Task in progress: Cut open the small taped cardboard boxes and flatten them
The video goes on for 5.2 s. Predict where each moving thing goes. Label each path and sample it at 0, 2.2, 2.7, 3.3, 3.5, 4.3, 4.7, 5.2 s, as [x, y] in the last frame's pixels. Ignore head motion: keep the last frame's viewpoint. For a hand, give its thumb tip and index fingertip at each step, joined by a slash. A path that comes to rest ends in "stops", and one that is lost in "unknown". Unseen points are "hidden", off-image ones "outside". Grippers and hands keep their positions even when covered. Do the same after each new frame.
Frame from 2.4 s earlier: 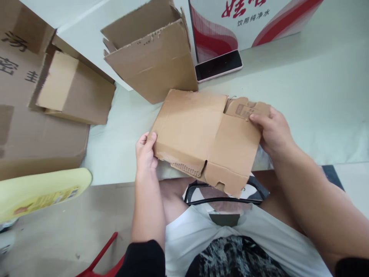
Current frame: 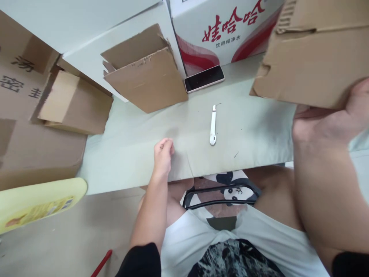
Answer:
flattened brown cardboard box: [317, 52] outside stops
small taped cardboard box: [75, 104] [75, 104] [75, 104] [90, 111] [97, 109] [172, 157] [177, 161] [161, 152]
left hand: [174, 138]/[169, 150] [185, 148]/[176, 158] [175, 154]/[164, 168] [157, 173]/[145, 187] [137, 172]/[126, 188] [135, 162]/[130, 143] [146, 162]/[160, 152] [116, 156]/[126, 147]
right hand: outside/[332, 74] outside [208, 60]/[211, 51] [70, 120]/[55, 121] [69, 121]/[70, 121] [164, 197]/[148, 201] [174, 164]/[168, 161] [178, 148]/[171, 141]

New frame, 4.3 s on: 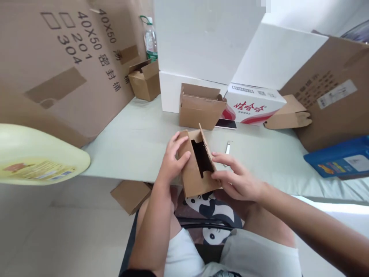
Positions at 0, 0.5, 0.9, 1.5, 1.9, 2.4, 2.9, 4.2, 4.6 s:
small taped cardboard box: [198, 162] [198, 167] [184, 155] [212, 144] [203, 150] [203, 150] hidden [214, 151] [214, 151]
white utility knife: [227, 150] [227, 150] [227, 150] [227, 150] [227, 150] [231, 150] [261, 145] [240, 158] [241, 161]
left hand: [189, 151]/[185, 138] [190, 156]/[199, 153] [168, 143]/[170, 140] unknown
right hand: [221, 176]/[211, 175] [216, 162]/[210, 159] [220, 153]/[204, 149] [233, 149]/[221, 146] [226, 149]/[222, 143] [230, 151]/[227, 145] [244, 135]/[237, 140] [225, 145]/[223, 147] [226, 147]/[226, 149]

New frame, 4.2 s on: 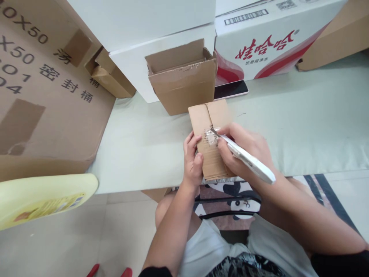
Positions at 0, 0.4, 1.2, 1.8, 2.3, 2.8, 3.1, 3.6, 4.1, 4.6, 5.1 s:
white utility knife: [245, 157] [248, 161] [264, 161] [281, 172] [313, 149] [303, 149] [275, 133] [270, 132] [242, 150] [239, 146] [237, 141]
left hand: [199, 154]/[201, 137] [199, 154]/[201, 137] [199, 155]/[200, 137] [199, 155]/[200, 138] [198, 155]/[200, 138] [198, 155]/[200, 137] [197, 154]/[199, 137] [196, 154]/[198, 137] [194, 154]/[197, 138] stops
right hand: [219, 139]/[218, 141] [221, 141]/[222, 144] [226, 145]/[225, 148] [237, 149]/[239, 154] [267, 139]/[270, 144] [256, 128]/[255, 127] [260, 113]/[263, 121] [252, 116]/[254, 121] [227, 135]/[224, 133] stops

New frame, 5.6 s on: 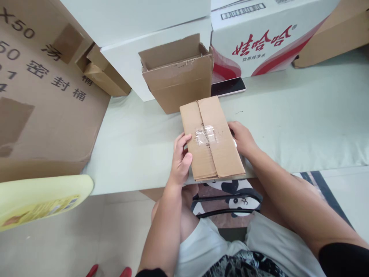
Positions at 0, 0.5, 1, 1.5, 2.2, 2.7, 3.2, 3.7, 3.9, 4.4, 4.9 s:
small taped cardboard box: [210, 138] [211, 138] [211, 139] [208, 147] [208, 146] [218, 147] stops
white utility knife: [235, 142] [235, 143] hidden hidden [251, 135] [262, 144] [263, 155] stops
left hand: [188, 155]/[190, 137] [188, 155]/[190, 137] [188, 156]/[190, 139] [183, 160]/[187, 147] [186, 152]/[192, 142] [204, 155]/[211, 144] stops
right hand: [224, 133]/[219, 130] [224, 133]/[220, 130] [220, 137]/[219, 132] [220, 140]/[217, 136] [234, 128]/[235, 125] [235, 140]/[227, 140] [225, 140]/[218, 145] [225, 139]/[219, 143] [223, 139]/[219, 144] [222, 139]/[219, 146] [221, 141]/[221, 150]

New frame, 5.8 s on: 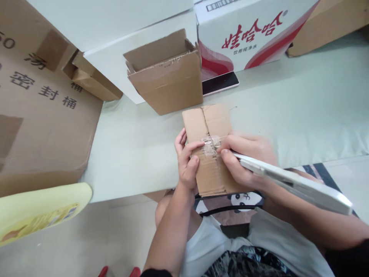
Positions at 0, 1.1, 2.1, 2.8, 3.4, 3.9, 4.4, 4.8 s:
small taped cardboard box: [213, 150] [201, 131] [197, 130] [200, 132] stops
white utility knife: [285, 179] [267, 131] [264, 131] [265, 130] [271, 128] [273, 128] [269, 130] [270, 129]
left hand: [197, 157]/[203, 146] [176, 140]/[178, 141] [173, 142]/[175, 140] [176, 141]/[177, 138] [179, 141]/[179, 138] stops
right hand: [223, 150]/[224, 161] [240, 116]/[237, 122] [242, 118]/[234, 128] [237, 122]/[236, 128] [240, 122]/[240, 127] [242, 122]/[242, 127] [238, 123]/[239, 128] [239, 125]/[239, 128]

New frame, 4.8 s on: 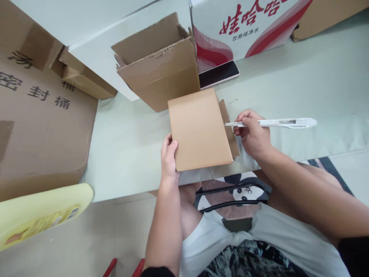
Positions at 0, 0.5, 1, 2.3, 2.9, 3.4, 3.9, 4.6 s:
small taped cardboard box: [201, 130] [200, 130] [200, 130] [207, 127] [200, 129] [200, 139] [211, 130] [208, 128]
white utility knife: [273, 123] [271, 125] [270, 124] [283, 125] [264, 130] [255, 138] [293, 151] [272, 157]
left hand: [176, 139]/[178, 136] [176, 139]/[178, 135] [176, 139]/[178, 136] [179, 150]/[177, 127] [183, 159]/[187, 133] [200, 176]/[213, 147] [218, 162]/[227, 145] [211, 162]/[219, 156]
right hand: [239, 119]/[239, 122] [238, 121]/[238, 123] [239, 120]/[239, 123] [248, 107]/[248, 117] [237, 114]/[244, 114] [224, 125]/[236, 123] [232, 129]/[242, 130] [223, 135]/[218, 133]

